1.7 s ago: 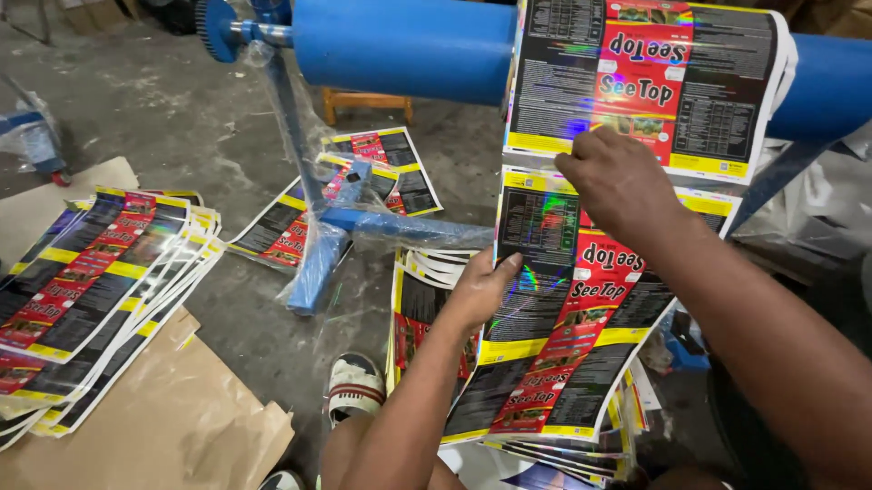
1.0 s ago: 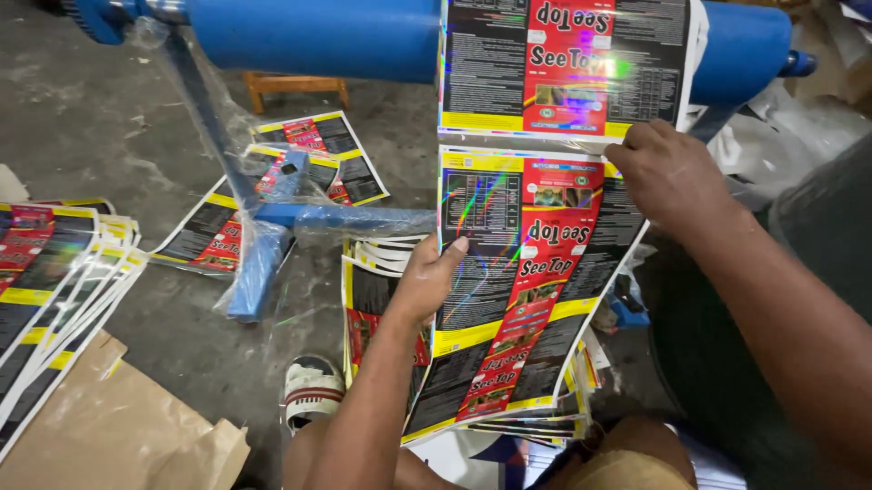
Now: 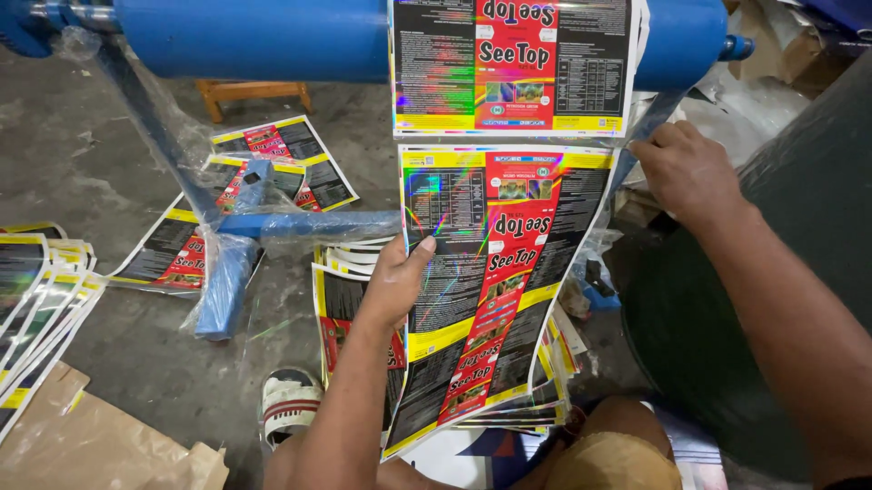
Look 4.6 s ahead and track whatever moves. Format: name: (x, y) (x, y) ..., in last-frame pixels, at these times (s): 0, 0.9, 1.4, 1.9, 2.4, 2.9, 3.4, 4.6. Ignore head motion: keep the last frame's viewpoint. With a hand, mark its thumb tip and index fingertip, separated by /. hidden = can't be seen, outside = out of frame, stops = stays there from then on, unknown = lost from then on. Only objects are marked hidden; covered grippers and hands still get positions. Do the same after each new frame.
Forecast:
small knife: hidden hidden (460, 365) (549, 326) (592, 199) (580, 308) hidden hidden
blue roller with label roll: (429, 30) (429, 30) (429, 30) (514, 34) (522, 28) (503, 43) (503, 34) (444, 32)
See Top label sheet: (493, 297) (429, 356) (448, 411) stops
See Top label sheet: (515, 44) (515, 44) (515, 44) (529, 65) (529, 97) (503, 215) (528, 263) (490, 285)
right hand: (651, 165)/(637, 149) (521, 322)/(521, 321) (477, 371)/(479, 367) (598, 378)/(596, 367) (597, 219)/(591, 217) (581, 323)/(578, 321) unknown

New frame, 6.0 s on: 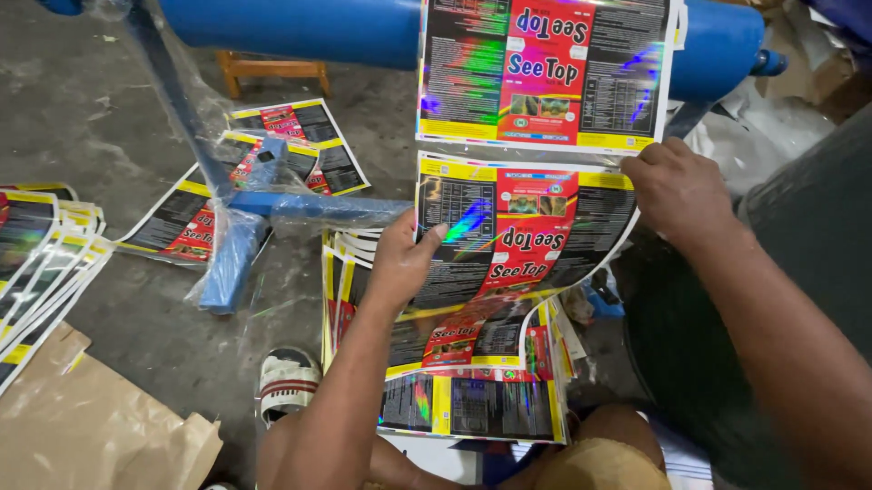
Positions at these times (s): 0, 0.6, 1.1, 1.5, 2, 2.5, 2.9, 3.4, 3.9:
small knife: hidden (672, 180) (505, 311) (492, 326) (507, 348) (498, 359) (549, 302) (633, 208) (602, 318)
blue roller with label roll: (470, 27) (470, 27) (470, 27) (470, 27) (470, 27) (470, 27) (601, 8) (592, 8) (550, 23)
See Top label sheet: (504, 286) (537, 299) (437, 339) (394, 364) (499, 341) (464, 410) stops
See Top label sheet: (545, 54) (545, 54) (545, 54) (545, 54) (545, 54) (545, 54) (593, 47) (580, 100) (536, 225)
left hand: (445, 230)/(449, 216) (429, 235)/(433, 217) (358, 391)/(353, 386) (334, 399)/(331, 395) (388, 413)/(382, 410) (424, 242)/(410, 236) (438, 123)/(436, 122) (429, 247)/(433, 239) (450, 113)/(457, 112)
right hand: (643, 186)/(631, 170) (704, 197)/(693, 185) (524, 320)/(527, 316) (496, 362)/(493, 346) (503, 370)/(506, 365) (499, 381)/(502, 378) (627, 285)/(621, 263) (622, 229)/(615, 230) (599, 334)/(591, 331)

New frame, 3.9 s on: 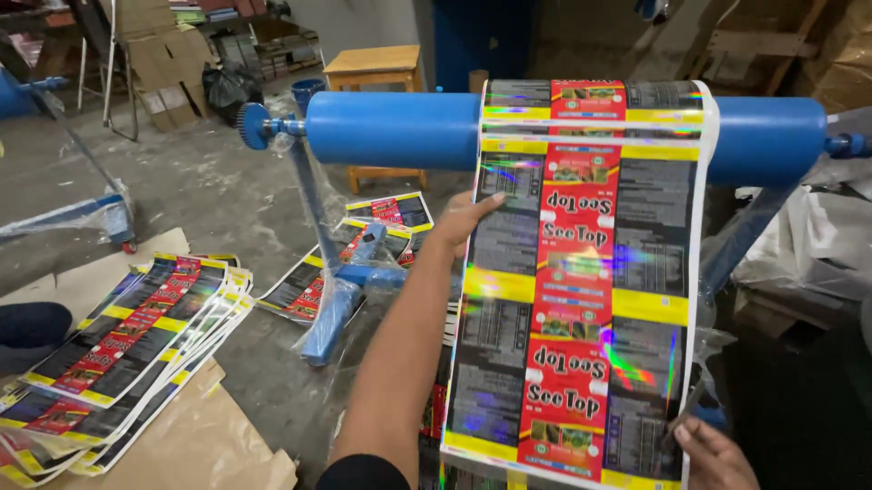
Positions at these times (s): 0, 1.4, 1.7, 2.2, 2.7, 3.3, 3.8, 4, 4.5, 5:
small knife: (685, 411) hidden hidden hidden hidden hidden (622, 382) (545, 436) hidden hidden
blue roller with label roll: (565, 133) (497, 139) (497, 139) (497, 139) (497, 139) (497, 139) hidden hidden hidden (552, 129)
See Top label sheet: (572, 297) (530, 346) (527, 354) (525, 342) (526, 346) (530, 350) (519, 366) (499, 394) (516, 472) (516, 472)
See Top label sheet: (589, 99) (589, 99) (589, 99) (589, 99) (589, 99) (589, 99) (589, 99) (589, 99) (589, 99) (583, 155)
left hand: (500, 201)/(508, 200) (500, 300)/(505, 289) (502, 304)/(504, 294) (498, 302)/(502, 289) (496, 302)/(502, 290) (489, 300)/(495, 288) (426, 420)/(434, 426) (423, 460)/(435, 462) (464, 346)/(452, 347) (483, 206)/(488, 210)
right hand: (683, 431)/(673, 426) (535, 233)/(518, 220) (528, 238)/(515, 227) (590, 256)/(581, 239) (667, 260)/(657, 247) (738, 267)/(726, 251) (631, 396)/(635, 389) (563, 450)/(568, 438) (570, 470)/(574, 466) (677, 410)/(677, 403)

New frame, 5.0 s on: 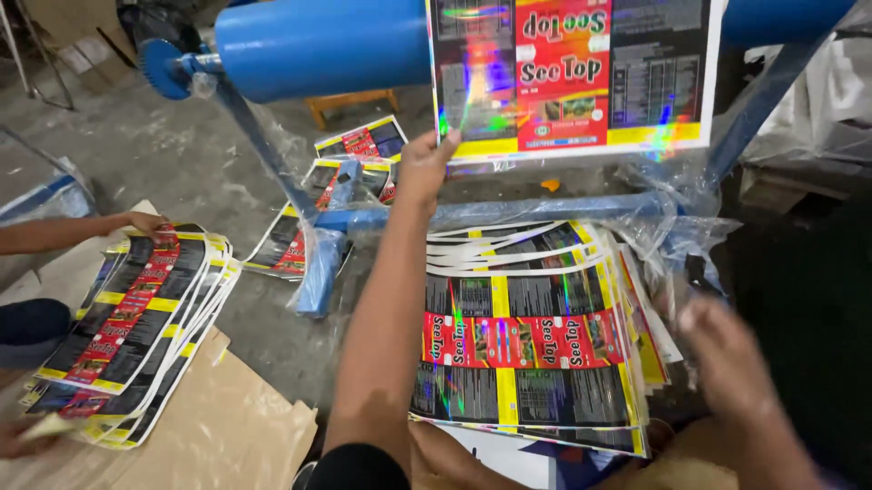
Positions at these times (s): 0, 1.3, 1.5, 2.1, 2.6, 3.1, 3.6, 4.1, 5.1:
small knife: hidden (707, 343) (748, 329) hidden hidden hidden hidden hidden (772, 153)
blue roller with label roll: (525, 24) (540, 11) (520, 25) (451, 34) stops
See Top label sheet: (561, 61) (575, 249) (559, 290) (535, 291) (522, 289) (523, 287) (521, 290) (531, 291) (532, 274)
left hand: (457, 135)/(464, 138) (479, 155)/(484, 149) (481, 186)/(489, 183) (487, 230)/(492, 218) (488, 235)/(489, 223) (485, 236)/(487, 227) (482, 235)/(489, 223) (483, 235)/(487, 224) (450, 243)/(451, 222)
right hand: (682, 325)/(681, 318) (704, 362)/(702, 359) (749, 345)/(752, 345) (533, 160)/(514, 147) (516, 155)/(499, 149) (554, 164)/(542, 152) (647, 161)/(635, 146) (687, 166)/(667, 139) (802, 168)/(804, 167)

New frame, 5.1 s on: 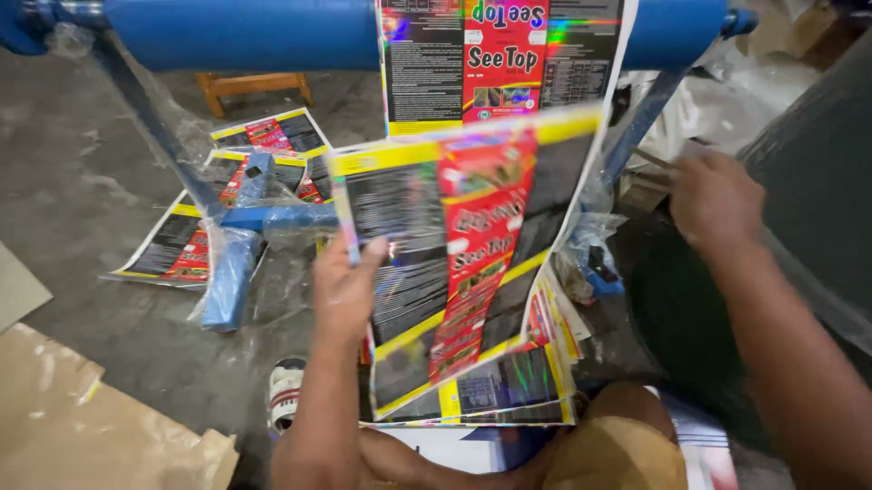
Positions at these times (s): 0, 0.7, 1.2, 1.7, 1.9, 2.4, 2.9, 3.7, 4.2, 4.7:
small knife: (657, 162) (572, 276) (526, 338) (575, 214) (593, 169) (602, 292) hidden hidden hidden hidden
blue roller with label roll: (416, 27) (473, 4) outside outside outside outside outside outside stops
See Top label sheet: (474, 272) (470, 334) outside stops
See Top label sheet: (504, 48) (504, 48) (533, 20) (522, 32) (517, 53) (509, 192) (527, 256) (504, 284) (493, 285) (494, 283)
left hand: (389, 244)/(389, 222) (396, 430)/(399, 424) (397, 116)/(374, 116) (403, 174)/(407, 180) (407, 227)/(414, 223) (415, 140)/(424, 131) (431, 173)/(434, 170) (445, 237)/(448, 225) stops
right hand: (678, 175)/(679, 175) (509, 364)/(512, 355) (542, 351)/(536, 343) (629, 168)/(628, 159) (601, 191)/(601, 199) (604, 313)/(591, 306) (645, 326)/(644, 326) (488, 139)/(473, 130) (465, 147)/(442, 138) (528, 157)/(515, 145)

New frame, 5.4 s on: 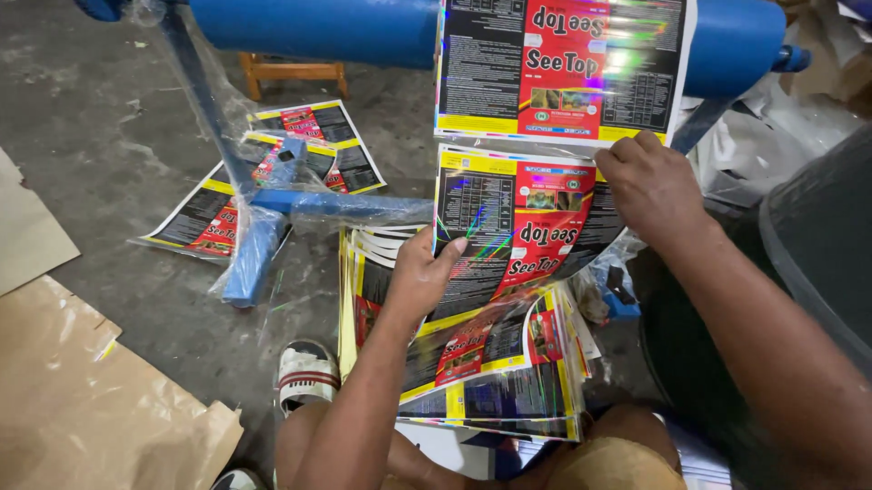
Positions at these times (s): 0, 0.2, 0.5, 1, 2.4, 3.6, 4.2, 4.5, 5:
small knife: hidden hidden hidden hidden hidden (630, 257) (602, 350) hidden hidden
blue roller with label roll: (490, 27) (490, 27) (490, 27) (490, 27) (490, 27) (617, 17) (559, 29) (552, 26) (533, 31)
See Top label sheet: (511, 293) (511, 293) (508, 292) (502, 298) (390, 347) stops
See Top label sheet: (564, 52) (564, 52) (564, 52) (564, 52) (564, 52) (556, 164) (526, 264) (528, 319) (536, 337)
left hand: (462, 242)/(466, 231) (464, 242)/(468, 227) (464, 241)/(466, 229) (459, 240)/(466, 226) (386, 362)/(372, 349) (439, 305)/(436, 303) (449, 183)/(454, 182) (448, 247)/(453, 243) (463, 270)/(468, 261)
right hand: (616, 180)/(604, 162) (632, 179)/(620, 161) (662, 189)/(653, 171) (677, 186)/(664, 172) (513, 412)/(511, 396) (636, 283)/(628, 284) (605, 373)/(597, 372) (637, 372)/(637, 366) (534, 175)/(525, 161)

